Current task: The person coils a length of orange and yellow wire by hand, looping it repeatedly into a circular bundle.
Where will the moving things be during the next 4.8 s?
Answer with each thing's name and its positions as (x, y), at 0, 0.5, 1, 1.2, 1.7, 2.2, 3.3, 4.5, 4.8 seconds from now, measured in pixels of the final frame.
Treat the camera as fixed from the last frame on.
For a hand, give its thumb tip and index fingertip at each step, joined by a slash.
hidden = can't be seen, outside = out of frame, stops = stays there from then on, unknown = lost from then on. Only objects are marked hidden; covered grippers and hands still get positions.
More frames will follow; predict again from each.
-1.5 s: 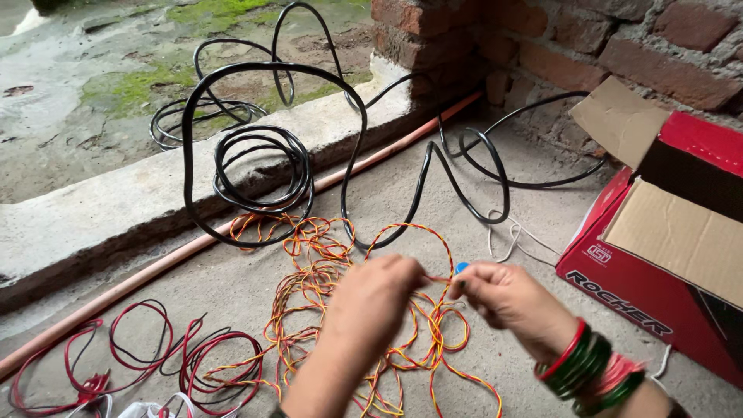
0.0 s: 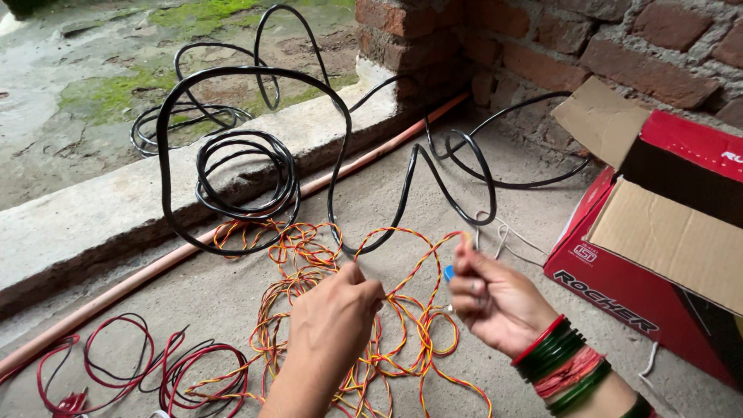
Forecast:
orange and yellow twisted wire: (406, 284) (411, 293) (412, 301) (416, 290) (433, 294) (434, 277) (422, 297) (418, 282) (416, 273)
left hand: (377, 299)/(376, 300) (398, 283)/(406, 270) (398, 285)/(395, 280) (399, 281)/(396, 275) (412, 321)/(418, 303) (424, 328)/(425, 317) (411, 278)/(402, 281) (392, 272)/(406, 267) (411, 276)/(398, 278)
right hand: (472, 243)/(460, 250) (431, 298)/(407, 299) (428, 307)/(408, 303) (436, 307)/(419, 306) (468, 259)/(449, 250) (440, 281)/(423, 254) (447, 292)/(414, 310) (449, 280)/(442, 291) (440, 274)/(433, 279)

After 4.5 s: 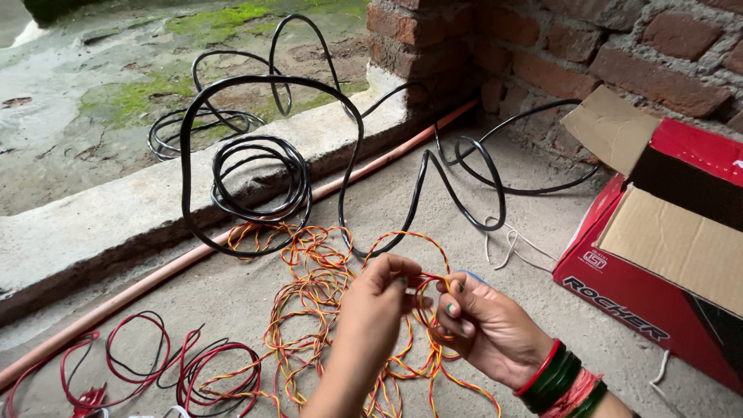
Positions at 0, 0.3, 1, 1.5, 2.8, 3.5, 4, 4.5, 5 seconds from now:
orange and yellow twisted wire: (430, 284) (428, 276) (409, 278) (422, 283) (418, 277) (426, 281) (426, 282) (432, 273) (434, 266)
left hand: (404, 275)/(417, 270) (423, 278)/(410, 281) (389, 278)/(395, 291) (417, 272)/(427, 293) (389, 272)/(402, 284) (406, 272)/(412, 266) (399, 277)/(408, 275) (389, 276)/(414, 271) (412, 288)/(433, 278)
right hand: (461, 283)/(454, 294) (451, 277)/(444, 282) (430, 279)/(415, 278) (423, 285)/(409, 280) (441, 279)/(433, 274) (437, 296)/(429, 292) (446, 290)/(440, 291) (446, 290)/(434, 282) (443, 288)/(435, 280)

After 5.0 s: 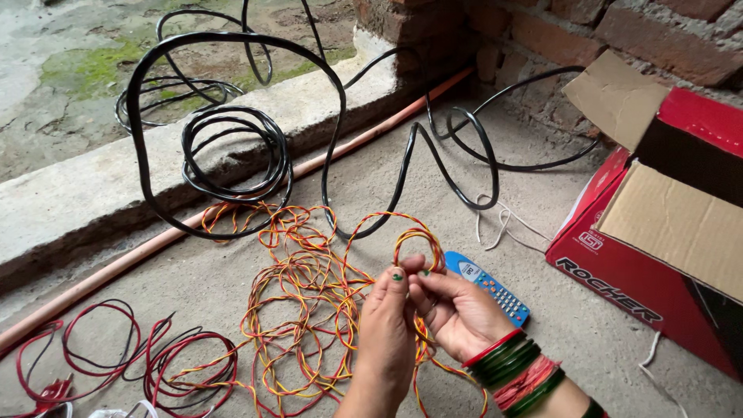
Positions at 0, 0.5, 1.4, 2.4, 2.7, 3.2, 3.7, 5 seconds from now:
orange and yellow twisted wire: (418, 251) (399, 281) (414, 305) (408, 271) (406, 289) (417, 299) (418, 267) (380, 278)
left hand: (393, 274)/(416, 263) (383, 269)/(394, 289) (405, 270)/(399, 280) (375, 259)/(396, 265) (389, 262)/(402, 276) (408, 270)/(423, 282) (398, 262)/(413, 276) (348, 263)/(363, 268)
right hand: (428, 274)/(419, 265) (441, 268)/(431, 238) (415, 281)/(405, 265) (433, 268)/(422, 265) (423, 284)/(410, 277) (433, 285)/(417, 282) (442, 263)/(431, 257) (403, 301)/(395, 290)

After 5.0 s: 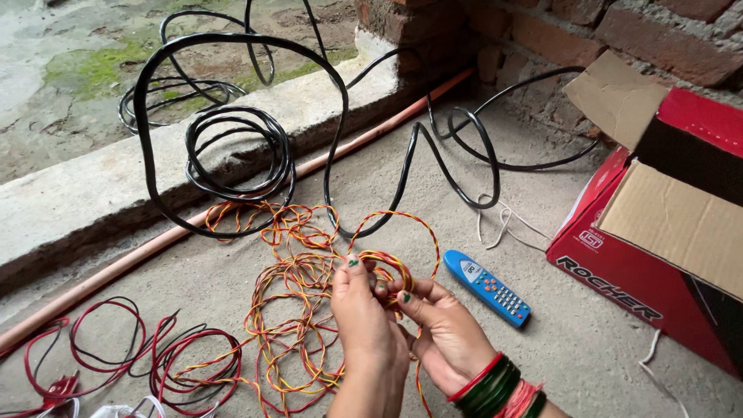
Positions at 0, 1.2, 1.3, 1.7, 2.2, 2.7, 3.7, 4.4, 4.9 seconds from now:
orange and yellow twisted wire: (383, 274) (419, 300) (419, 300) (414, 274) (411, 270) (408, 264) (422, 310) (420, 310) (411, 304)
left hand: (351, 259)/(366, 264) (416, 268)/(408, 273) (415, 265)/(396, 262) (382, 261)/(404, 281) (366, 258)/(382, 270) (369, 268)/(391, 267) (417, 294)/(409, 246) (397, 305)/(390, 300) (372, 301)/(364, 299)
right hand: (405, 296)/(398, 286) (425, 282)/(419, 297) (428, 283)/(420, 298) (444, 266)/(433, 273) (443, 266)/(431, 274) (438, 267)/(425, 273) (435, 305)/(413, 273) (447, 292)/(424, 282) (435, 297)/(417, 286)

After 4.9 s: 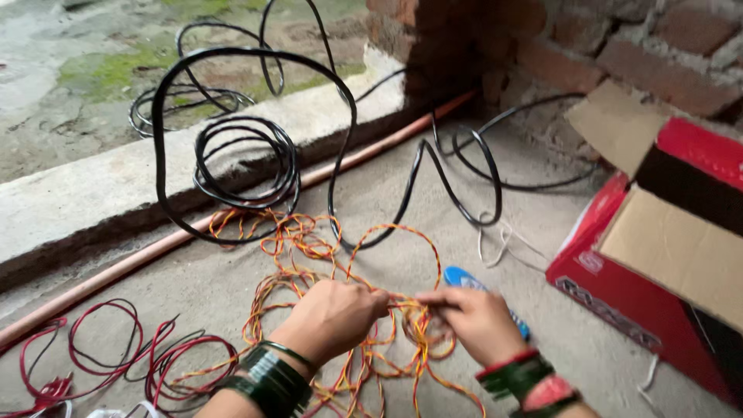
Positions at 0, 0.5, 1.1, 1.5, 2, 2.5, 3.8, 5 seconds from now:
orange and yellow twisted wire: (416, 316) (412, 293) (419, 270) (409, 281) (417, 277) (410, 284) (427, 292) (426, 269)
left hand: (377, 312)/(369, 310) (382, 277)/(390, 282) (401, 275)/(409, 276) (376, 266)/(388, 257) (406, 286)/(415, 284) (393, 279)/(402, 284) (414, 283)/(413, 267) (403, 276)/(419, 274)
right hand: (439, 310)/(422, 298) (444, 290)/(430, 273) (451, 273)/(444, 258) (439, 284)/(427, 268) (448, 282)/(444, 267) (439, 293)/(435, 270) (447, 288)/(434, 284) (442, 285)/(434, 276)

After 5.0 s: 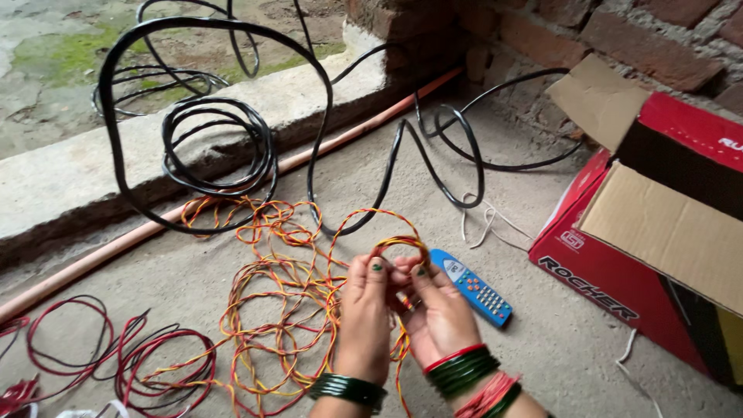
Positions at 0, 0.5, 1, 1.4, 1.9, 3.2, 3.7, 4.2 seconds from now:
orange and yellow twisted wire: (399, 255) (404, 264) (416, 278) (416, 262) (412, 254) (396, 295) (394, 303) (395, 291)
left hand: (376, 262)/(393, 260) (387, 262)/(394, 264) (406, 278)/(397, 281) (399, 300)/(384, 277) (388, 279)/(399, 270) (385, 294)/(377, 296) (392, 306)/(385, 301) (387, 298)/(378, 294)
right hand: (417, 271)/(408, 262) (405, 267)/(397, 257) (428, 280)/(412, 275) (435, 262)/(426, 259) (424, 267)/(422, 260) (410, 296)/(382, 260) (396, 294)/(389, 280) (414, 276)/(404, 267)

